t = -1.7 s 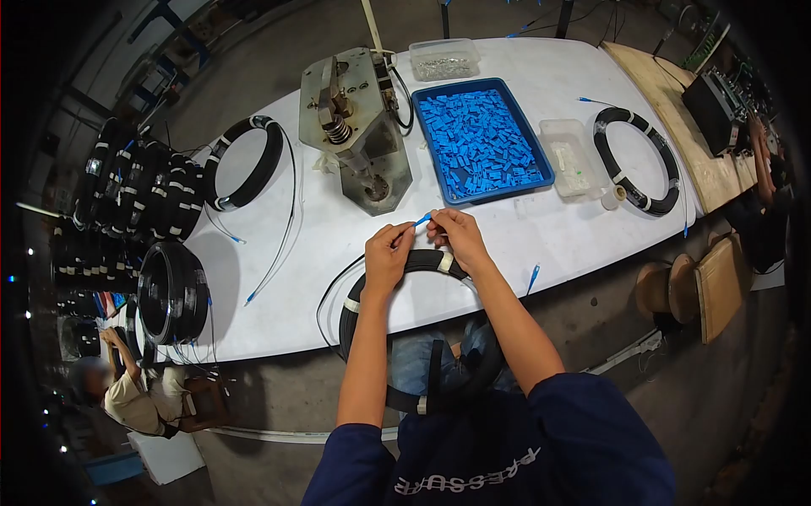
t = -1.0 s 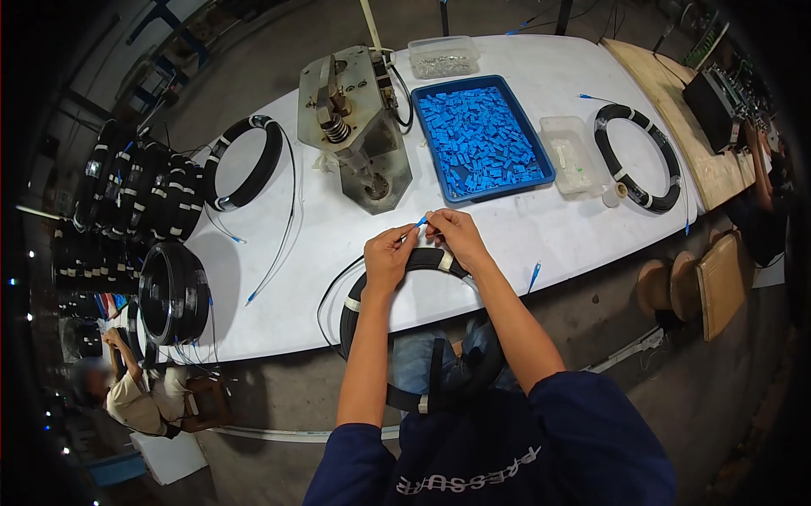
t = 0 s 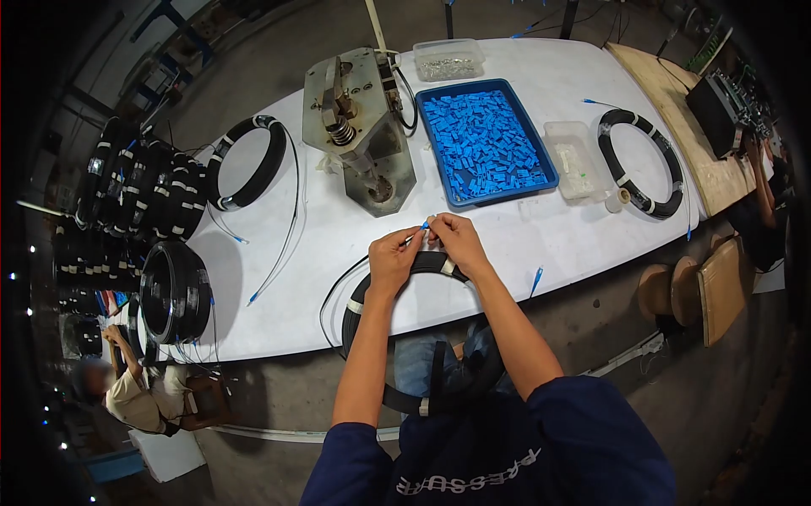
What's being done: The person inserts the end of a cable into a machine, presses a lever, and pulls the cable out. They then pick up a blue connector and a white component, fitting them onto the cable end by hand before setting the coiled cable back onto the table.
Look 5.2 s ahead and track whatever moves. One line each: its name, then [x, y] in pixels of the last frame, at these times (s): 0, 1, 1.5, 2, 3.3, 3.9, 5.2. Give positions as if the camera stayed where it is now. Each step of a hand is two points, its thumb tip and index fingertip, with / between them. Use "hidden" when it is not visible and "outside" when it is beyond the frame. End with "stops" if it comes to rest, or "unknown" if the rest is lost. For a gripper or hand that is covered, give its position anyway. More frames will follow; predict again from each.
blue fiber connector: [424, 226] [465, 224] [550, 203] [579, 193] [563, 181] [563, 177] [560, 173]
taped black cable coil: [424, 333] [442, 323] [514, 297] [558, 250] [569, 217] [567, 217] [567, 227]
left hand: [420, 233]/[420, 225] [454, 236]/[455, 229] [537, 213]/[535, 207] [568, 196]/[577, 180] [558, 184]/[558, 173] [558, 180]/[556, 173] [555, 176]/[554, 172]
right hand: [428, 220]/[427, 234] [460, 232]/[473, 221] [541, 208]/[552, 204] [575, 197]/[582, 188] [575, 189]/[570, 185] [578, 167]/[576, 145] [570, 174]/[563, 161]

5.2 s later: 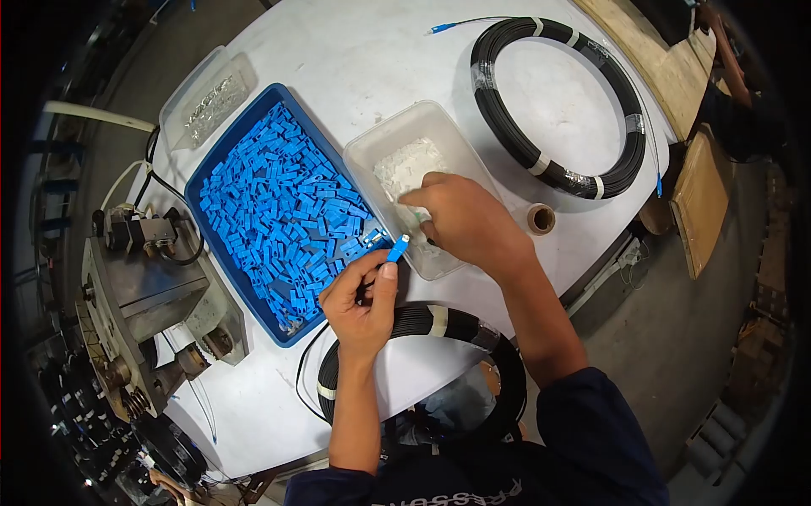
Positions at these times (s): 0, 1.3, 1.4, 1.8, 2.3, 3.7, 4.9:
blue fiber connector: [398, 250] [405, 218] [408, 220] [406, 215] [402, 213] [391, 222] [380, 213]
small cream paper strip: hidden hidden hidden hidden hidden [406, 156] [350, 127]
left hand: [389, 264]/[386, 254] [409, 229]/[399, 210] [413, 231]/[403, 208] [403, 233]/[397, 207] [403, 227]/[395, 206] [397, 231]/[394, 214] [374, 231]/[392, 226]
right hand: [428, 216]/[408, 196] [426, 223]/[420, 219] [428, 219]/[423, 216] [432, 213]/[423, 209] [432, 198]/[428, 199] [392, 161]/[396, 148] [432, 215]/[416, 206]

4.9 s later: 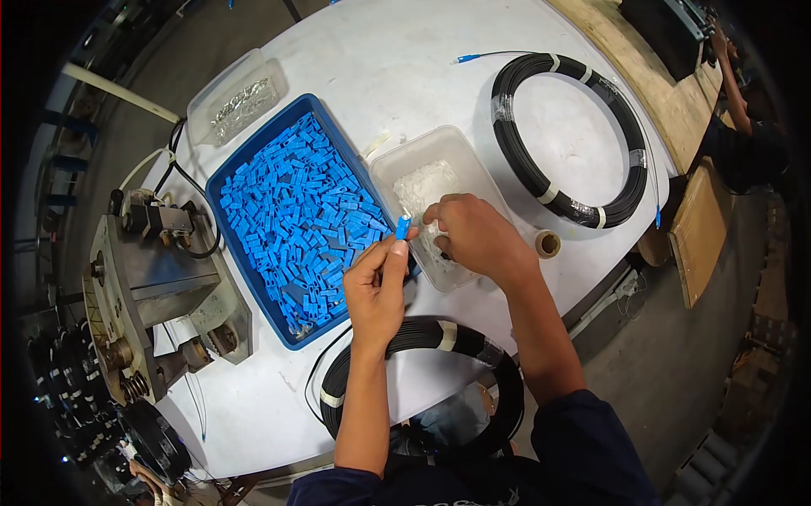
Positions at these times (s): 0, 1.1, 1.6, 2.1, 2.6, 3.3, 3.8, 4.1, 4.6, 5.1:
blue fiber connector: [403, 228] [412, 226] [418, 231] [404, 292] [381, 299] [345, 297] stops
taped black cable coil: [422, 390] [420, 389] [420, 393] [407, 410] [399, 414] [384, 408] stops
small translucent white cap: hidden hidden [429, 218] [414, 285] [391, 288] [350, 286] stops
left hand: [396, 243]/[412, 241] [404, 245]/[412, 235] [409, 250]/[414, 237] [391, 302]/[391, 280] [370, 313]/[369, 294] [337, 311]/[336, 298] [347, 306]/[337, 295] [348, 305]/[337, 293] [342, 306]/[337, 302] [340, 305]/[336, 305]
right hand: [448, 234]/[434, 225] [440, 240]/[436, 235] [440, 230]/[435, 231] [419, 285]/[419, 267] [398, 292]/[396, 281] [359, 290]/[350, 276] [361, 288]/[352, 273] [360, 289]/[351, 275] [352, 295]/[351, 268] [349, 301]/[349, 282]

